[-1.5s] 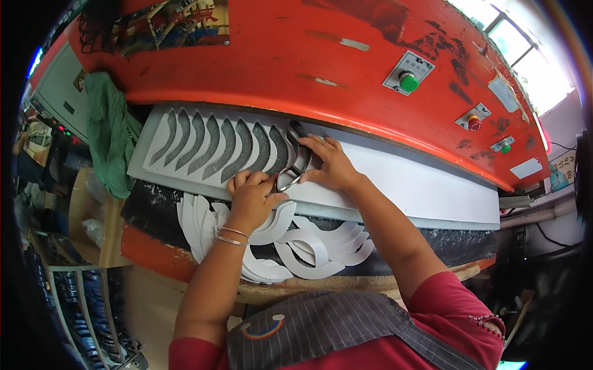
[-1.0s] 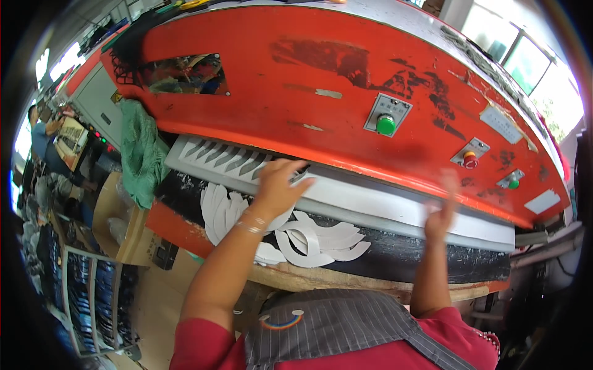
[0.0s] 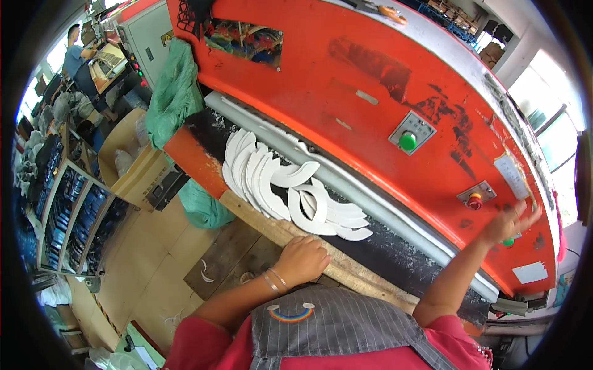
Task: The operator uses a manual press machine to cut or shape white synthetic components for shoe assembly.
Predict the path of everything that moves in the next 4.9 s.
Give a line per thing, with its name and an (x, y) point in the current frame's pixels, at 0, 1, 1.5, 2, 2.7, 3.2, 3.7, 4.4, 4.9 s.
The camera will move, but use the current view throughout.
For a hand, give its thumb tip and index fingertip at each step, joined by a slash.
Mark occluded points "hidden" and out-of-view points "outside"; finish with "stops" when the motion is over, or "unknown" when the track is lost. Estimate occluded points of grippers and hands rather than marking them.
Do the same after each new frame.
curved metal cutting die: hidden (295, 184) (295, 310) (279, 325) (362, 284) (315, 188) (314, 187) hidden hidden
white crescent cut piece: hidden hidden hidden (267, 297) (253, 280) (285, 257) (285, 257) hidden hidden
left hand: (329, 259)/(320, 258) (262, 208)/(264, 189) (292, 320)/(299, 300) (277, 339)/(286, 321) (234, 258)/(243, 266) (292, 222)/(289, 193) (295, 216)/(292, 199) (347, 201)/(344, 182) (352, 228)/(330, 230)
right hand: (521, 202)/(535, 204) (294, 198)/(290, 184) (304, 317)/(306, 292) (273, 318)/(279, 296) (365, 282)/(349, 276) (314, 213)/(308, 193) (311, 211)/(334, 167) (486, 244)/(497, 235) (517, 247)/(522, 248)

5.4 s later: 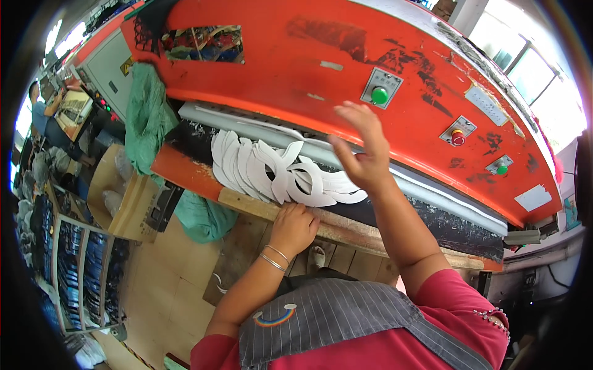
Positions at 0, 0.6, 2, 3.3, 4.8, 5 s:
curved metal cutting die: hidden (304, 149) (314, 257) (320, 166) hidden hidden
white crescent cut piece: hidden hidden (295, 252) (296, 236) hidden hidden
left hand: (316, 221)/(310, 221) (285, 189)/(283, 172) (329, 285)/(324, 268) (307, 199)/(299, 183) (335, 224)/(323, 226) (323, 241)/(316, 240)
right hand: (341, 137)/(349, 114) (304, 170)/(295, 162) (329, 280)/(315, 257) (328, 181)/(336, 146) (424, 202)/(433, 187) (342, 266)/(343, 235)

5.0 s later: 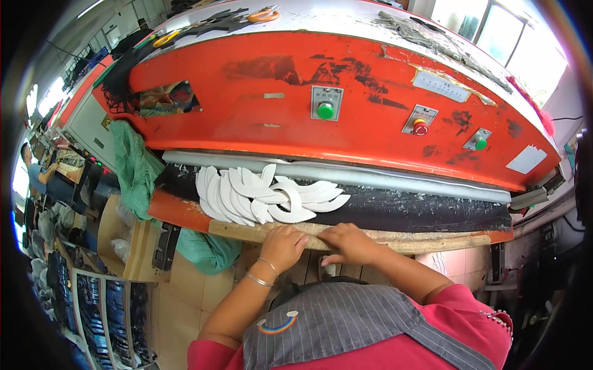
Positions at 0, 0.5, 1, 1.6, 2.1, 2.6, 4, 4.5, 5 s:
curved metal cutting die: hidden (292, 167) (292, 184) (345, 277) (342, 265) (384, 225) (311, 134) stops
white crescent cut piece: hidden hidden hidden hidden (309, 246) (343, 217) (295, 203) stops
left hand: (308, 237)/(303, 237) (305, 256)/(298, 256) (281, 229)/(278, 209) (345, 289)/(345, 264) (345, 285)/(348, 272) (381, 236)/(376, 231) (304, 164)/(298, 151) (305, 154)/(294, 137) (339, 104)/(327, 113)
right hand: (329, 256)/(325, 228) (322, 268)/(318, 257) (296, 203)/(294, 198) (351, 284)/(349, 259) (343, 275)/(342, 263) (390, 238)/(382, 231) (314, 160)/(315, 121) (338, 158)/(346, 125) (498, 124)/(510, 128)

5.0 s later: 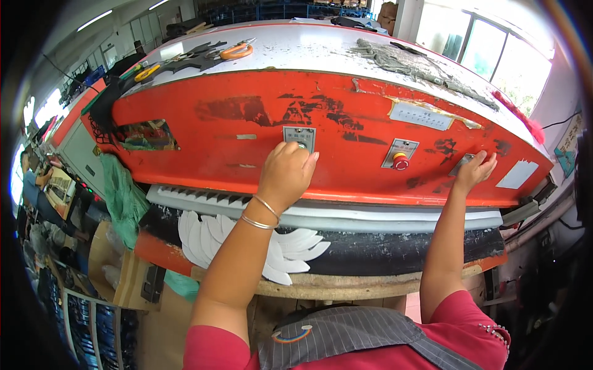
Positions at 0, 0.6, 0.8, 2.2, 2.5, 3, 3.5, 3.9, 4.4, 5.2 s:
curved metal cutting die: (288, 199) (288, 199) (288, 199) (329, 316) (325, 323) (315, 278) (331, 214) (329, 212) (331, 209) (305, 216)
white crescent cut piece: hidden hidden hidden hidden (312, 319) (284, 308) hidden hidden hidden hidden
thin white crescent piece: hidden hidden hidden (291, 231) (291, 231) (291, 231) (287, 218) (285, 208) (198, 262) (230, 270)
left hand: (313, 161)/(301, 171) (323, 282)/(320, 281) (321, 292)/(315, 292) (330, 336)/(332, 311) (329, 342)/(325, 318) (251, 281)/(268, 284) (290, 209)/(285, 211) (293, 202)/(292, 205) (173, 273)/(192, 274) (303, 250)/(293, 234)
right hand: (481, 152)/(494, 152) (329, 294)/(329, 279) (328, 300)/(326, 287) (332, 326)/(324, 306) (314, 329)/(311, 313) (322, 286)/(316, 281) (323, 228)/(332, 217) (321, 227)/(331, 214) (322, 226)/(332, 211) (306, 241)/(314, 223)

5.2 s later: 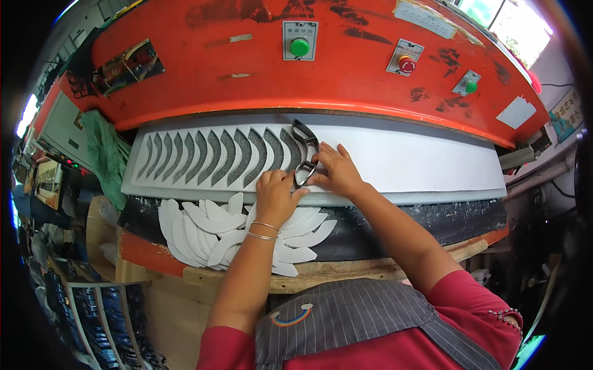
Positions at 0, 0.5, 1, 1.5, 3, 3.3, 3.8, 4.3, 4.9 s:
curved metal cutting die: (306, 154) (307, 156) hidden hidden (335, 219) (342, 305) (329, 308) (307, 277) (378, 222)
white crescent cut piece: hidden hidden hidden hidden hidden hidden (311, 306) (279, 297) (255, 267)
left hand: (307, 192)/(294, 175) (303, 191)/(293, 175) (305, 133)/(299, 125) (327, 228)/(319, 232) (310, 264)/(297, 232) (353, 333)/(352, 304) (345, 341)/(339, 321) (272, 290)/(285, 292) (251, 263)/(242, 247)
right hand: (310, 183)/(317, 160) (309, 182)/(315, 160) (475, 101)/(478, 92) (403, 172)/(412, 151) (356, 248)/(338, 223) (355, 324)/(349, 282) (327, 328)/(319, 310) (330, 289)/(322, 277) (373, 238)/(380, 212)

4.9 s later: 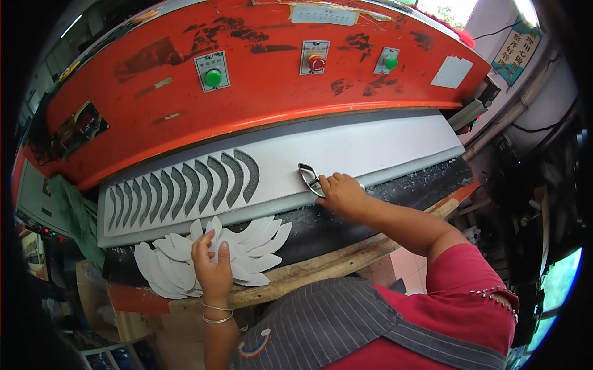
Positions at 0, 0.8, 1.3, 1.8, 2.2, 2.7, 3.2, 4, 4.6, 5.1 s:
curved metal cutting die: (318, 182) (316, 176) (268, 168) (265, 169) (266, 179) hidden hidden (272, 199) (341, 266) (299, 256)
left hand: (219, 245)/(208, 233) (245, 239)/(239, 231) (271, 205)/(256, 192) (273, 203)/(259, 191) (270, 203)/(257, 195) (244, 124)/(239, 134) (307, 264)/(302, 266) (306, 270)/(294, 267) (316, 294)/(288, 261) (312, 278)/(306, 258)
right hand: (320, 198)/(319, 174) (320, 190)/(321, 172) (284, 180)/(271, 153) (278, 183)/(265, 154) (284, 190)/(271, 160) (414, 53)/(423, 50) (323, 266)/(309, 240) (311, 257)/(299, 252) (350, 281)/(335, 253) (315, 272)/(293, 255)

